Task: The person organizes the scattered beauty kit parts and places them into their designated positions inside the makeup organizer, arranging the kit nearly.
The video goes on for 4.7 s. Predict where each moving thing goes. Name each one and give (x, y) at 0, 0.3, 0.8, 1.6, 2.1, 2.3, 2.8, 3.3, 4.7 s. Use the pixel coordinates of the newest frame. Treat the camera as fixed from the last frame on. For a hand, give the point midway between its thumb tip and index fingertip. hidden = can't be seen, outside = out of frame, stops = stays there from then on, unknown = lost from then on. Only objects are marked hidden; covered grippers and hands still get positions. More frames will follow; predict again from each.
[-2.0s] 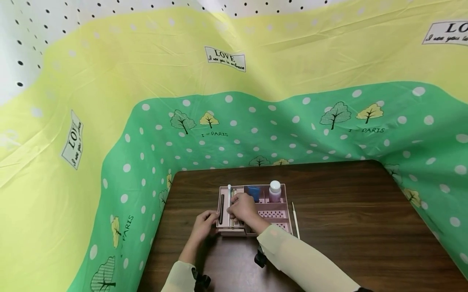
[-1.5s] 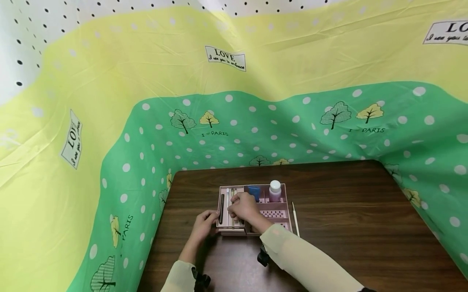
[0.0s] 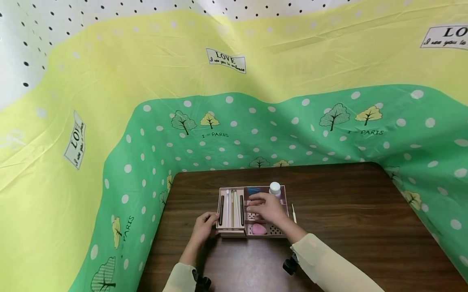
right hand: (255, 204) (265, 204) (278, 202) (294, 207) (300, 214) (301, 217) (302, 221) (303, 223) (307, 212)

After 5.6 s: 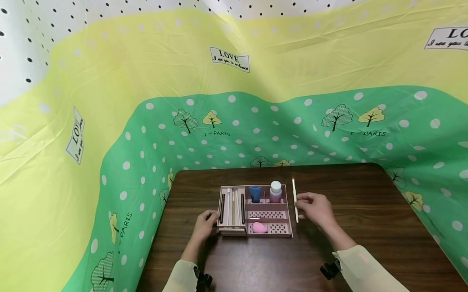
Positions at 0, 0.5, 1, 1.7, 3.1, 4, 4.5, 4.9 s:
cream-handled makeup brush: (295, 200) (285, 198) (271, 199) (252, 205) (240, 208) stops
right hand: (304, 200) (294, 199) (280, 200) (260, 206) (248, 208) (249, 209) (245, 206) (245, 208)

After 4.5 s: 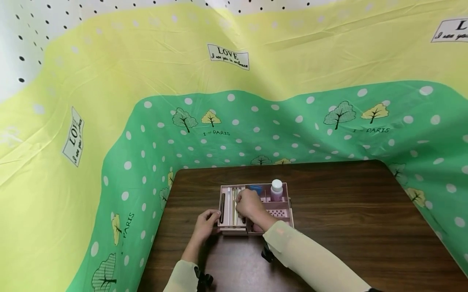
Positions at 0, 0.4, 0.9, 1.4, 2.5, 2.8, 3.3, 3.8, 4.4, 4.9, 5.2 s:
right hand: (246, 207) (245, 209) (247, 206) (250, 204) (277, 205) (287, 203) (299, 204) (303, 213) (301, 218) stops

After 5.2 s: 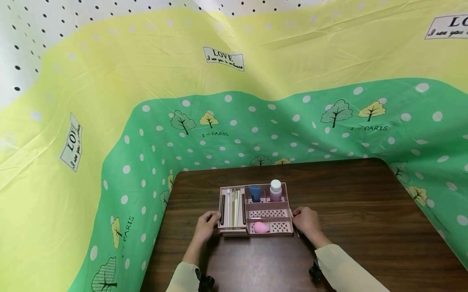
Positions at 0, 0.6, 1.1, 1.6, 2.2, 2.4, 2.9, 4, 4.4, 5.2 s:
pale pink makeup brush: (294, 220) (294, 216) (296, 213) (296, 206) (295, 201) (292, 198) (281, 197) (259, 199) (252, 199) (243, 202)
right hand: (302, 219) (302, 218) (305, 214) (306, 207) (304, 201) (302, 199) (291, 198) (267, 200) (260, 201) (250, 204)

